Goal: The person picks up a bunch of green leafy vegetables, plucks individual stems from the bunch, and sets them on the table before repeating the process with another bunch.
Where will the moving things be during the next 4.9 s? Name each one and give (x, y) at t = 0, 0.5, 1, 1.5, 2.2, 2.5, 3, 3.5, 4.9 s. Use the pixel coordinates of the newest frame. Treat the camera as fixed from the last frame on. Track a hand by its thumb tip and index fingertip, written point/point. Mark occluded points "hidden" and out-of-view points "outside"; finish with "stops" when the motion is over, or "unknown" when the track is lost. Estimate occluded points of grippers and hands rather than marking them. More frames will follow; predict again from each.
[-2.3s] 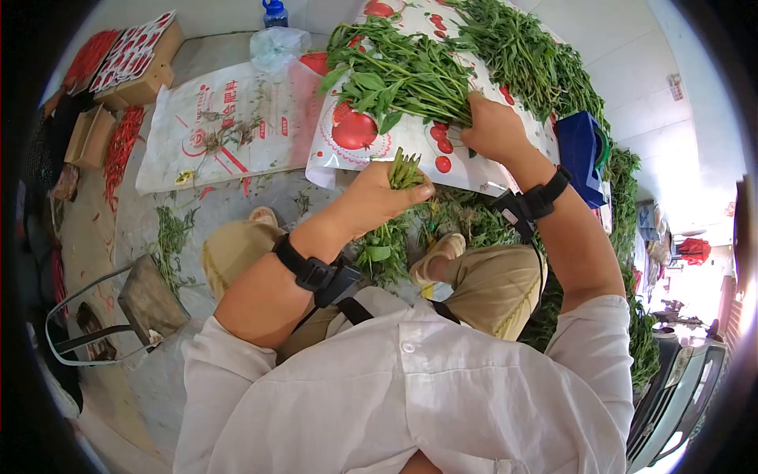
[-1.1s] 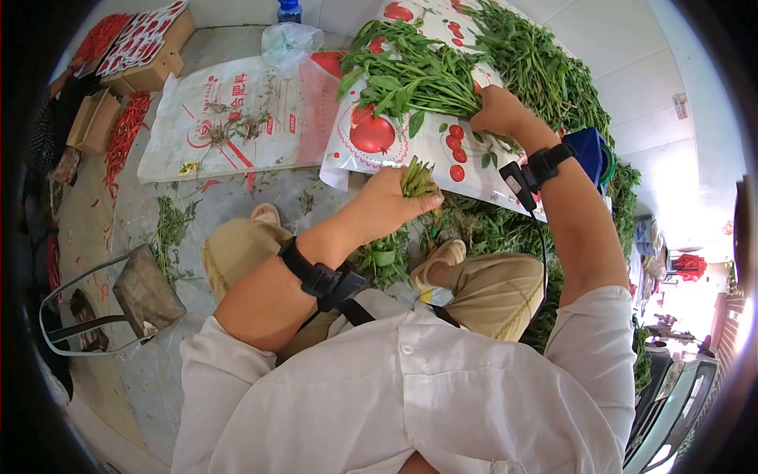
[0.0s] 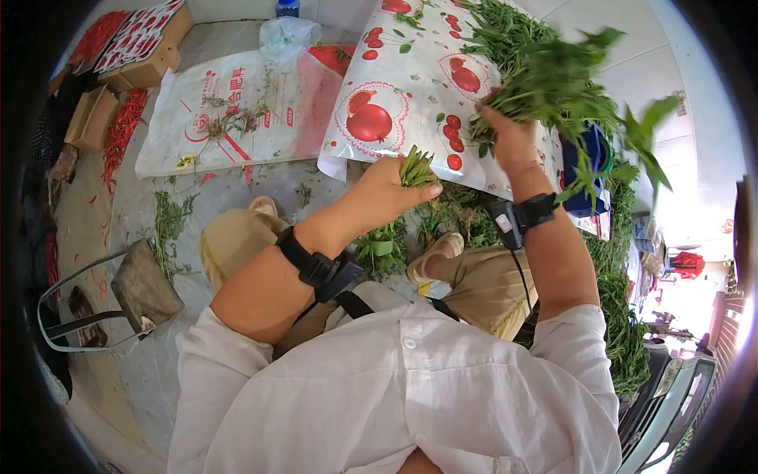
bunch of leafy greens with aligned stems: (391, 226) (389, 226) (391, 228) (395, 246) (378, 271) (361, 263) (368, 248) (376, 246) (379, 214)
loose bunch of leafy greens: (554, 85) (541, 89) (425, 66) (361, 122) (362, 191) (385, 218) (395, 205) (406, 209) (439, 217)
left hand: (438, 192)/(429, 192) (437, 189)/(429, 189) (438, 193)/(434, 191) (441, 203)/(445, 154) (403, 255)/(408, 229) (397, 241)/(403, 207) (409, 224)/(412, 203) (413, 227)/(421, 203) (409, 178)/(404, 173)
right hand: (485, 107)/(492, 93) (480, 116)/(484, 104) (472, 121)/(474, 112) (454, 177)/(449, 162) (436, 235)/(433, 208) (423, 228)/(449, 145) (446, 194)/(442, 182) (401, 214)/(406, 184) (436, 199)/(438, 181)

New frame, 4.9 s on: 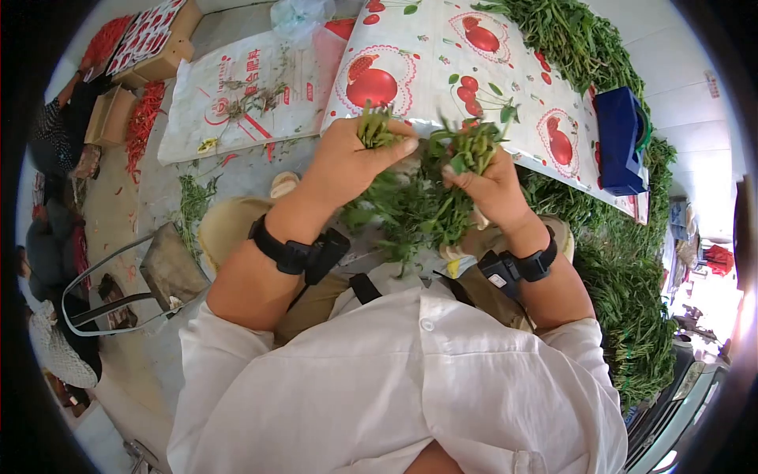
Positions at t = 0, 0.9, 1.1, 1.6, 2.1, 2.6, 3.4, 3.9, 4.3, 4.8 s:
bunch of leafy greens with aligned stems: (379, 187) (411, 166) (405, 167) (403, 180) (398, 172) (352, 160) (407, 187) (410, 185) (416, 193) (421, 203)
loose bunch of leafy greens: (450, 190) (457, 186) (445, 187) (439, 190) (447, 182) (471, 190) (449, 196) (454, 197) (470, 187) (466, 192)
left hand: (411, 145)/(407, 140) (418, 112)/(416, 106) (414, 112)/(412, 106) (430, 132)/(434, 126) (409, 115)/(415, 130) (378, 125)/(368, 122) (440, 156)/(422, 116) (434, 148)/(428, 131) (445, 159)/(439, 160) (452, 169)/(439, 178)
right hand: (447, 169)/(449, 148) (449, 165)/(443, 153) (437, 169)/(435, 154) (430, 172)/(428, 154) (449, 154)/(446, 145) (463, 165)/(463, 159) (432, 172)/(431, 160) (439, 172)/(435, 162) (474, 142)/(467, 134) (448, 154)/(448, 152)

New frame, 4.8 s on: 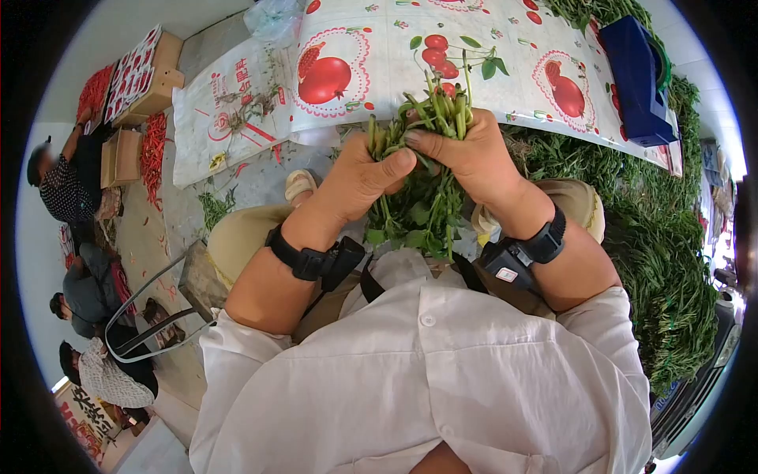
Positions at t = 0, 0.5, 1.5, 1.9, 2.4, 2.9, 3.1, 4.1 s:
bunch of leafy greens with aligned stems: (388, 199) (388, 205) (377, 192) (368, 179) (386, 182) (391, 185) (391, 194) (376, 177)
left hand: (416, 154)/(409, 164) (428, 158)/(422, 179) (410, 154)/(386, 124) (380, 115)/(369, 86) (409, 136)/(403, 91) (414, 150)/(418, 102) (421, 157)/(424, 111) (385, 112)/(395, 109)
right hand: (410, 136)/(414, 132) (415, 146)/(412, 139) (419, 156)/(419, 85) (426, 132)/(427, 91) (410, 128)/(409, 106) (406, 143)/(402, 124) (412, 134)/(409, 116) (446, 118)/(446, 108)

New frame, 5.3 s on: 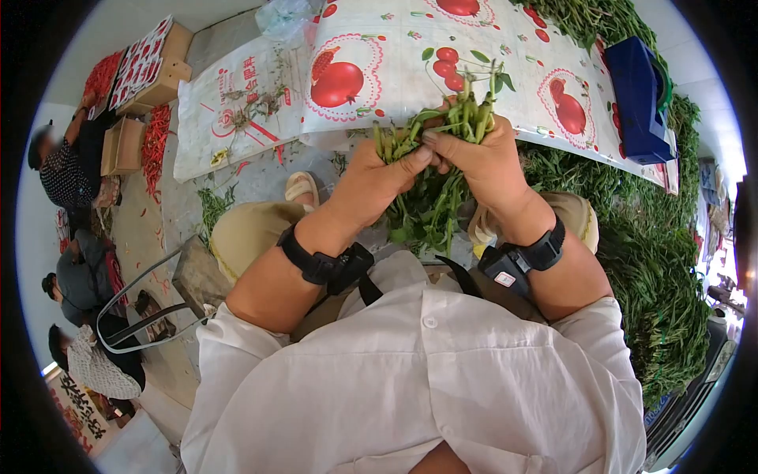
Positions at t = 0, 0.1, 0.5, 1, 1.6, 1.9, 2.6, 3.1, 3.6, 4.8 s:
bunch of leafy greens with aligned stems: (403, 196) (404, 200) (401, 205) (386, 182) (383, 180) (379, 178) (389, 181) (387, 181) (384, 179) (377, 177)
left hand: (430, 149)/(438, 150) (431, 155)/(439, 154) (439, 172)/(441, 168) (412, 135)/(412, 126) (400, 125)/(405, 119) (392, 117)/(396, 111) (403, 120)/(413, 133) (396, 122)/(405, 134) (394, 117)/(399, 119) (385, 112)/(392, 106)
right hand: (431, 134)/(434, 132) (429, 138)/(432, 135) (425, 145)/(425, 136) (423, 156)/(424, 117) (426, 144)/(421, 137) (424, 150)/(421, 142) (419, 147)/(412, 132) (423, 145)/(420, 124) (412, 153)/(411, 134) (415, 160)/(418, 159)

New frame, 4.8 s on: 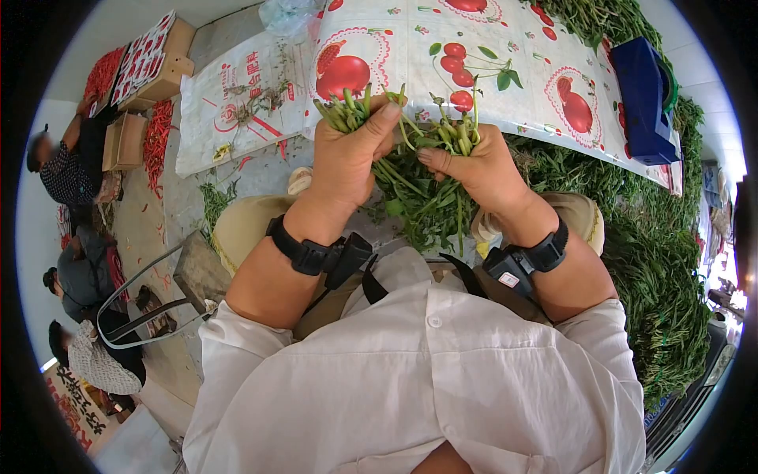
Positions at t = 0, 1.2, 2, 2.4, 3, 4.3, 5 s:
bunch of leafy greens with aligned stems: (384, 172) (383, 169) (329, 151) (345, 157) (404, 189) (395, 177) (399, 179)
loose bunch of leafy greens: (444, 185) (442, 185) (460, 174) (458, 178) (441, 190) (449, 180) (446, 182)
left hand: (392, 106)/(399, 101) (372, 95)/(388, 107) (318, 70)/(326, 93) (369, 106)/(361, 108) (442, 150)/(443, 133) (425, 127)/(419, 129) (432, 132)/(428, 124)
right hand: (422, 155)/(425, 155) (418, 153)/(420, 153) (454, 119)/(451, 121) (454, 127)/(453, 108) (427, 166)/(424, 98) (435, 143)/(433, 122) (432, 148)/(431, 126)

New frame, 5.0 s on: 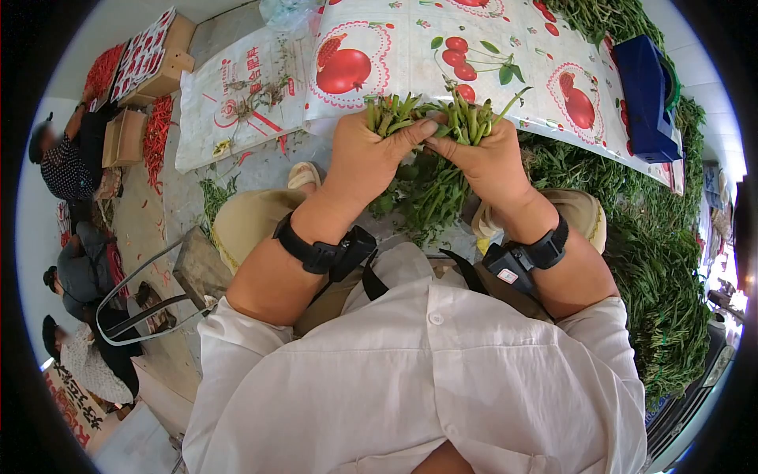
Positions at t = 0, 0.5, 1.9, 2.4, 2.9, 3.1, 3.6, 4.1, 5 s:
bunch of leafy greens with aligned stems: (400, 172) (382, 156) (395, 168) (393, 168) (375, 157) (365, 155) (399, 175) (386, 160) (397, 165)
left hand: (433, 125)/(430, 117) (393, 94)/(388, 112) (414, 103)/(421, 101) (411, 101)/(418, 105) (365, 81)/(376, 103) (388, 96)/(374, 104) (435, 121)/(431, 112) (396, 93)/(402, 91) (407, 100)/(421, 112)
right hand: (434, 141)/(433, 119) (449, 126)/(445, 111) (423, 151)/(422, 147) (424, 153)/(422, 145) (443, 133)/(440, 118) (443, 136)/(440, 107) (419, 151)/(418, 120) (438, 137)/(433, 123) (432, 142)/(426, 126)

